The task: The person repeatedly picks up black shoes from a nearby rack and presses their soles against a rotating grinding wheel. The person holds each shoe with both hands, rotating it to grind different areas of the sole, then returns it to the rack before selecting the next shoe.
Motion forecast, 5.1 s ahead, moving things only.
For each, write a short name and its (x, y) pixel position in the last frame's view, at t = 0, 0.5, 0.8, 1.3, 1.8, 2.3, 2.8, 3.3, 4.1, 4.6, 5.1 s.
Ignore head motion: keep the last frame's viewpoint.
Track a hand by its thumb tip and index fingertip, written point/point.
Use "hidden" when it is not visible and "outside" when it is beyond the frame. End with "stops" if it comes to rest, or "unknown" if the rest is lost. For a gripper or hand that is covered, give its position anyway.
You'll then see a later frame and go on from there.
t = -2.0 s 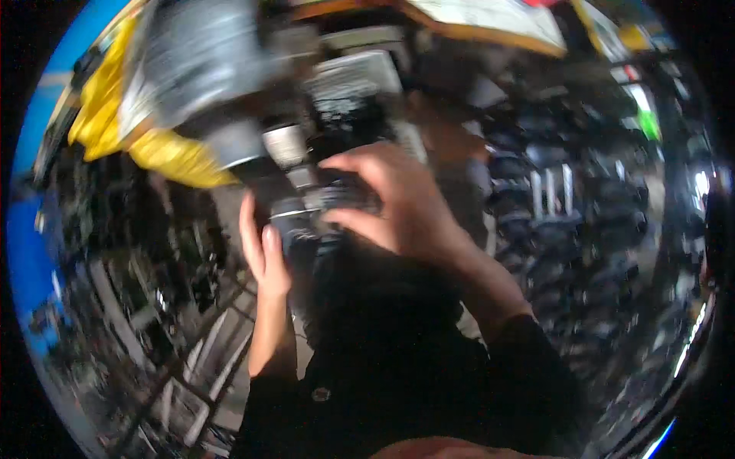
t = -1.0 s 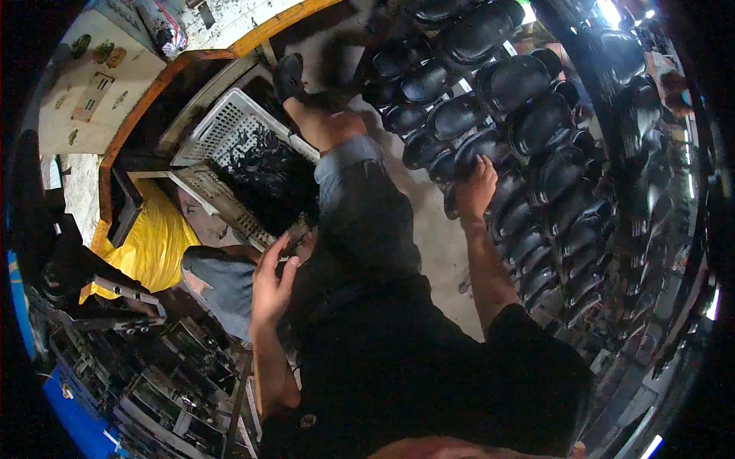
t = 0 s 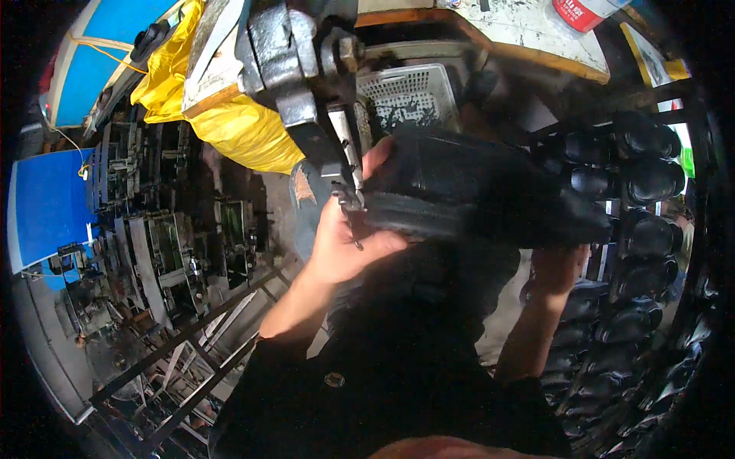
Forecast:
black leather shoe: (471, 193) (490, 191) (441, 167) (329, 165) (354, 178) (351, 185) (399, 188) (400, 186) (446, 167) (432, 163) (355, 169)
left hand: (407, 244)/(373, 145) (370, 225)/(348, 147) (319, 220)/(300, 158) (259, 208)/(235, 170) (362, 217)/(324, 142) (386, 211)/(371, 158) (399, 221)/(390, 160) (388, 236)/(367, 158) (350, 224)/(357, 146) (301, 190)/(319, 140) (260, 189)/(273, 153)
right hand: (565, 230)/(568, 208) (618, 235)/(632, 195) (563, 203)/(581, 154) (430, 207)/(457, 143) (381, 208)/(395, 149) (394, 211)/(409, 156) (412, 220)/(436, 159) (407, 211)/(427, 159) (517, 192)/(541, 131) (545, 182)/(565, 113) (454, 228)/(492, 119)

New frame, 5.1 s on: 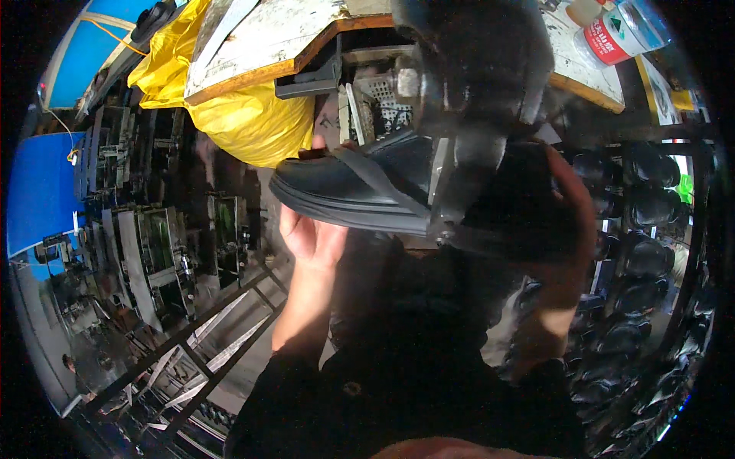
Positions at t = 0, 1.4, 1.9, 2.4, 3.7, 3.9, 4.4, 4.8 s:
black leather shoe: (413, 189) (437, 200) (443, 200) (444, 195) (575, 314) (583, 293) (587, 274) (587, 274)
black leather shoe: (577, 313) (577, 313) (577, 313) (577, 313) (577, 313) (576, 314) (576, 317) (564, 335)
left hand: (282, 194)/(299, 155) (416, 260)/(376, 168) (437, 269)/(405, 167) (424, 253)/(390, 188) (458, 245)/(467, 217) (456, 253)/(466, 231) (453, 255)/(462, 235) (463, 260)/(473, 233)
right hand: (502, 255)/(545, 154) (430, 246)/(464, 174) (440, 246)/(462, 186) (459, 245)/(486, 179) (547, 339)/(576, 328) (562, 307)/(583, 293) (555, 325)/(579, 328) (563, 350)/(588, 348)

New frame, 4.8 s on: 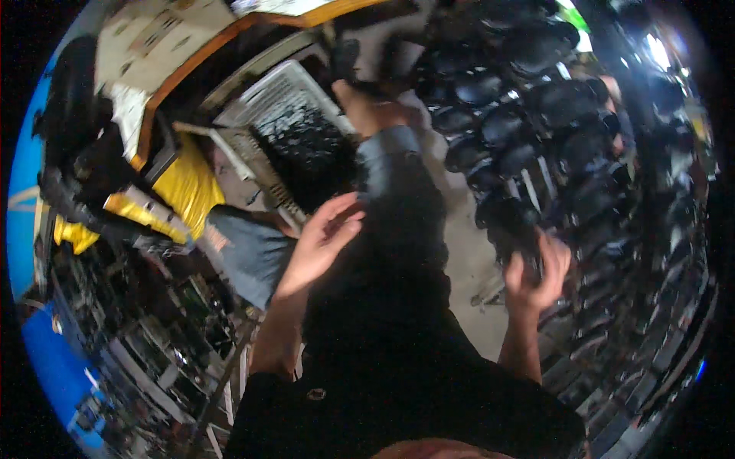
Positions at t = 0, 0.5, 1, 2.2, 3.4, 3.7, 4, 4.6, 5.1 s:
black leather shoe: (513, 233) (328, 177) (314, 157) (203, 212) (270, 190) (283, 171) (265, 150) (206, 220) (171, 229)
left hand: (352, 224)/(350, 194) (283, 250)/(233, 189) (254, 250)/(198, 229) (178, 274)/(135, 268) (234, 255)/(212, 198) (232, 250)/(214, 196) (225, 249)/(215, 207) (178, 282)/(184, 251) (222, 267)/(129, 235)
right hand: (521, 250)/(547, 233) (459, 161)/(454, 132) (462, 124)/(467, 81) (276, 216)/(262, 140) (353, 202)/(344, 124) (397, 152)/(393, 66) (413, 122)/(405, 9) (296, 228)/(277, 106) (254, 242)/(200, 169)

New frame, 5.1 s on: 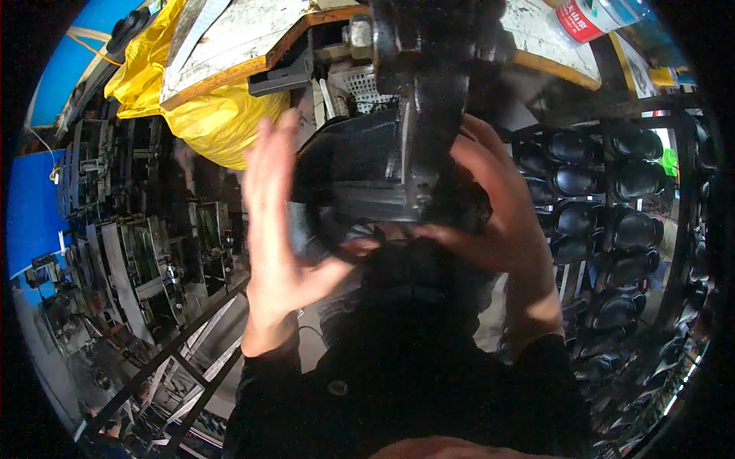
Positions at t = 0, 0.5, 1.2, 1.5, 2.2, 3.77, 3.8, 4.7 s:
black leather shoe: (379, 172) (416, 195) (425, 169) (415, 173) (458, 168) (423, 192) (430, 186) (461, 192)
left hand: (365, 234)/(274, 134) (396, 234)/(356, 137) (420, 236)/(387, 122) (398, 224)/(370, 153) (406, 225)/(360, 139) (385, 256)/(394, 246) (384, 249)/(392, 232) (392, 219)/(413, 206)
right hand: (426, 231)/(433, 134) (428, 239)/(430, 125) (406, 215)/(425, 152) (411, 199)/(417, 144) (534, 208)/(550, 141) (458, 137)/(448, 126) (460, 137)/(451, 124) (510, 167)/(514, 135)

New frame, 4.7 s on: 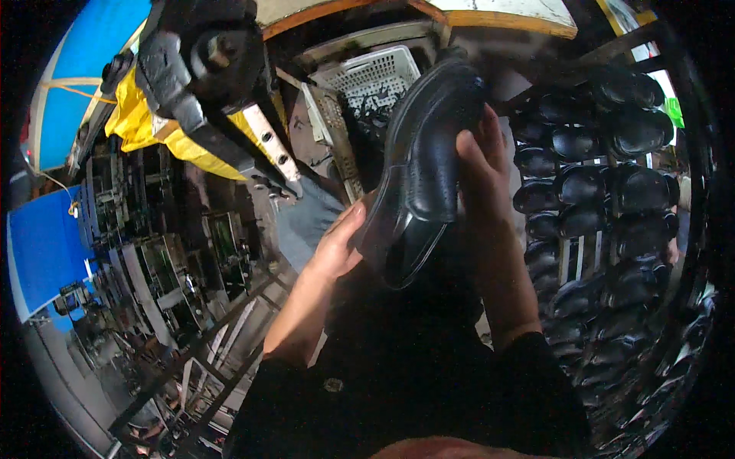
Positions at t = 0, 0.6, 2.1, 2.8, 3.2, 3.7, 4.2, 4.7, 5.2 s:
black leather shoe: (423, 170) (423, 177) (373, 156) (292, 168) (282, 175) (354, 184) (408, 169) (429, 147) (417, 157)
left hand: (358, 207)/(384, 191) (361, 216)/(387, 192) (249, 206)/(259, 185) (211, 223)/(224, 192) (216, 228)/(218, 203) (346, 203)/(299, 163) (353, 207)/(307, 148) (352, 215)/(301, 140) (269, 182)/(282, 158)
right hand: (463, 134)/(472, 99) (463, 131)/(471, 103) (409, 236)/(462, 68) (345, 215)/(339, 93) (360, 200)/(359, 116) (385, 223)/(385, 138) (467, 190)/(477, 153) (516, 173)/(515, 141) (525, 179)/(495, 141)

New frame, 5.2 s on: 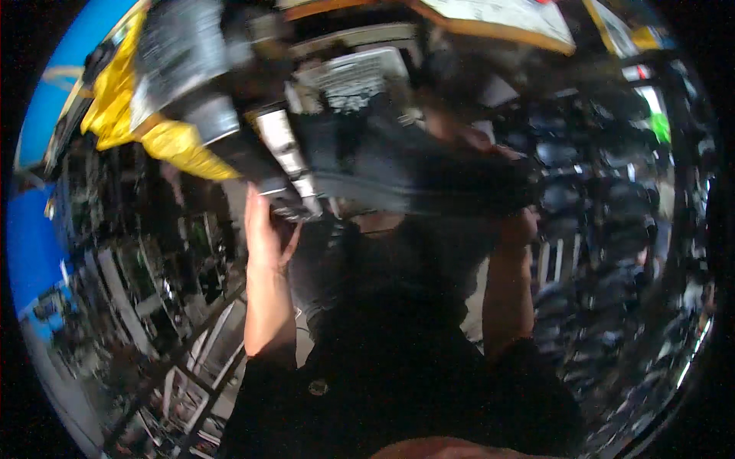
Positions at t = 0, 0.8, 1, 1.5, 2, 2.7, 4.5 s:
black leather shoe: (413, 166) (568, 270) (568, 259) stops
black leather shoe: hidden hidden hidden (563, 309) (512, 246) (458, 181) (271, 178)
left hand: (257, 190)/(269, 164) (430, 235)/(443, 209) (408, 229)/(416, 205) (408, 225)/(416, 201) (406, 233)/(410, 181) (370, 245)/(324, 139) (222, 234)/(202, 177)
right hand: (522, 192)/(492, 153) (564, 281)/(560, 277) (550, 273)/(559, 274) (548, 320)/(564, 319) (567, 319)/(584, 289) (570, 209)/(578, 178) (406, 199)/(431, 121)

